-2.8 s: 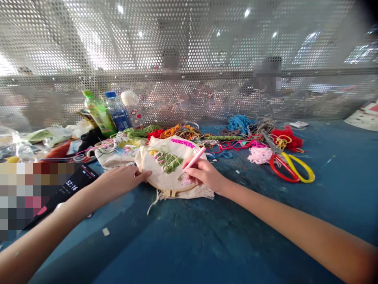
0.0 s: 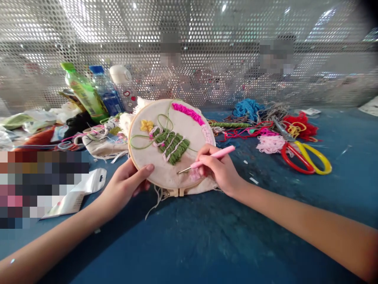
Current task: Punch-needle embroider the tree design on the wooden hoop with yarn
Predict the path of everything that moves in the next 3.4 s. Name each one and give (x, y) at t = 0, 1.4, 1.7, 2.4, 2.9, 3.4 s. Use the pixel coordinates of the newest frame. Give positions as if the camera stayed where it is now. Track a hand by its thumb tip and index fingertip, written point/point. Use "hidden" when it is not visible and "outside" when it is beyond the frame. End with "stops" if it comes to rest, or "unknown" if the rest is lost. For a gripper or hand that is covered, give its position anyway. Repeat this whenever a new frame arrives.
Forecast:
wooden embroidery hoop with fabric: (171, 145) (172, 139) (170, 153) (172, 155) (176, 159) (176, 159)
pink punch needle: (210, 158) (193, 174) (200, 165) (217, 158) (214, 157) (211, 160)
green yarn strand: (165, 121) (165, 121) (165, 121) (165, 121) (200, 130) (234, 138)
left hand: (155, 167)/(149, 172) (158, 172)/(159, 163) (146, 158)/(144, 175) (147, 158)/(142, 165) (156, 151)/(148, 161) (235, 126)/(240, 137)
right hand: (196, 159)/(197, 165) (179, 178)/(173, 178) (195, 161)/(189, 167) (217, 153)/(212, 160) (210, 152)/(206, 161) (204, 157)/(203, 163)

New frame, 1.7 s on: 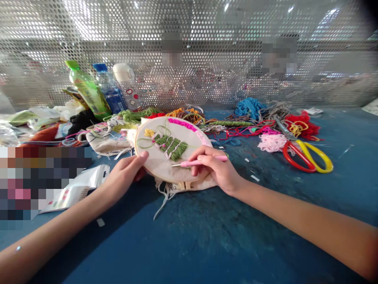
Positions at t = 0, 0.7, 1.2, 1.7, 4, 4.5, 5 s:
wooden embroidery hoop with fabric: (173, 149) (174, 152) (178, 155) (178, 155) hidden hidden (175, 148)
pink punch needle: (202, 161) (219, 155) (216, 153) (213, 157) (216, 144) (216, 146) (216, 147)
green yarn strand: (163, 131) (163, 131) (198, 132) (237, 133) (196, 135) stops
left hand: (149, 154)/(146, 171) (150, 154)/(145, 161) (159, 147)/(151, 158) (237, 123)/(242, 134) unknown
right hand: (197, 158)/(191, 163) (219, 150)/(214, 156) (212, 149)/(208, 158) (206, 154)/(204, 159) (222, 137)/(219, 142) (222, 139)/(219, 144) (220, 141)/(216, 146)

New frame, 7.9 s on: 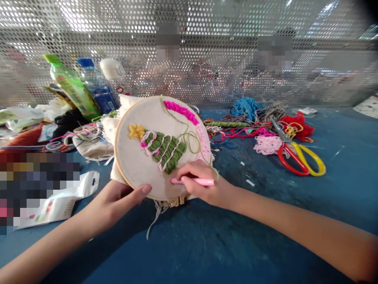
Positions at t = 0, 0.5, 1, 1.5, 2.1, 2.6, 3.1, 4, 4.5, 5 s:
wooden embroidery hoop with fabric: (163, 148) (162, 150) (162, 152) (163, 152) (165, 152) (165, 154) (166, 154) (168, 161) stops
pink punch needle: (193, 181) (207, 165) (205, 169) (207, 165) (197, 189) (201, 176) (189, 177) (176, 170) (174, 160) (183, 172)
green yarn strand: (190, 139) (190, 139) (190, 139) (190, 139) (190, 139) (190, 139) (190, 139) (257, 86) (243, 170) (243, 170)
left hand: (151, 186)/(136, 206) (151, 184)/(135, 205) (153, 188)/(135, 209) (153, 185)/(133, 208) (155, 185)/(136, 208) (151, 178)/(135, 199) (153, 176)/(134, 201) (170, 177)/(166, 179) (172, 171)/(167, 174) (139, 165)/(122, 184)
right hand: (185, 178)/(181, 184) (205, 158)/(201, 166) (200, 162)/(197, 171) (205, 159)/(203, 166) (185, 192)/(178, 191) (199, 176)/(198, 177) (185, 184)/(180, 181) (265, 104)/(295, 30) (243, 134)/(233, 130) (173, 174)/(176, 174)

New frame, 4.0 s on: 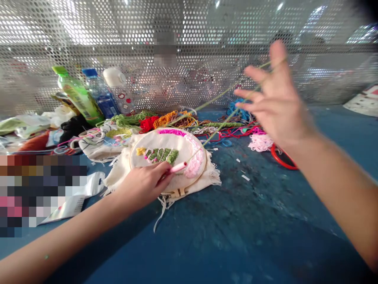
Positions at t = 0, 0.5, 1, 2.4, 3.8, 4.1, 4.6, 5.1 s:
pink punch needle: (176, 168) (173, 159) (182, 168) (199, 162) (185, 183) (197, 165) (192, 171) (201, 163)
green yarn strand: (242, 91) (234, 164) stops
left hand: (171, 174)/(166, 177) (172, 169)/(167, 172) (141, 164)/(127, 182) (144, 161)/(144, 166) (147, 169)/(144, 179) (146, 167)/(144, 178) (147, 173)/(145, 185) (150, 173)/(146, 187)
right hand: (251, 106)/(271, 44) (234, 132)/(226, 129) (173, 170)/(176, 171) (199, 158)/(198, 163) (179, 178)/(175, 181) (195, 159)/(193, 167) (184, 170)/(180, 175) (200, 158)/(199, 164)

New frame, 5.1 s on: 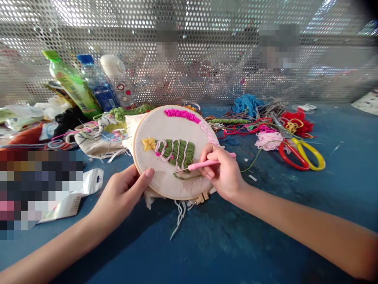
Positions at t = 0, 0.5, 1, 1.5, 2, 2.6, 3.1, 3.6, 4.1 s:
pink punch needle: (208, 163) (206, 164) (202, 163) (188, 171) (201, 168) (202, 175) (196, 192) (209, 180) (217, 169)
left hand: (153, 172)/(148, 186) (153, 172)/(149, 187) (151, 173)/(150, 184) (152, 171)/(137, 191) (149, 159)/(146, 165) (151, 162)/(150, 163) (150, 164)/(150, 164) (149, 165)/(149, 166) (148, 164)/(147, 166)
right hand: (207, 156)/(207, 163) (204, 158)/(202, 166) (199, 158)/(196, 165) (180, 170)/(175, 174) (198, 163)/(196, 170) (196, 173)/(192, 179) (190, 187)/(186, 193) (200, 178)/(196, 186) (213, 165)/(211, 174)

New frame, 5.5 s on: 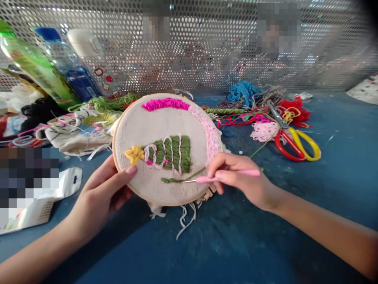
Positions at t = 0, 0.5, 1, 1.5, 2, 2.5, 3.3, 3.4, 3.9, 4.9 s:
wooden embroidery hoop with fabric: (168, 150) (168, 149) (166, 145) (171, 143) (171, 142) (169, 140) (173, 145) (172, 144) (166, 139) (164, 134)
pink punch needle: (224, 176) (232, 174) (215, 195) (228, 164) (235, 164) (221, 178) (233, 154) (233, 154) (218, 159) (227, 152)
left hand: (140, 168)/(135, 165) (140, 169)/(136, 164) (134, 174)/(131, 170) (138, 171)/(135, 171) (137, 171)/(135, 171) (138, 176)/(136, 169) (137, 169)/(134, 173) (136, 170)/(133, 174) (135, 166)/(131, 167) (133, 166)/(129, 168)
right hand: (213, 175)/(210, 180) (219, 175)/(222, 176) (205, 194)/(199, 192) (231, 157)/(231, 161) (232, 161)/(232, 164) (213, 179)/(214, 178) (232, 145)/(234, 152) (231, 145)/(233, 152) (220, 155)/(218, 158) (236, 143)/(236, 147)

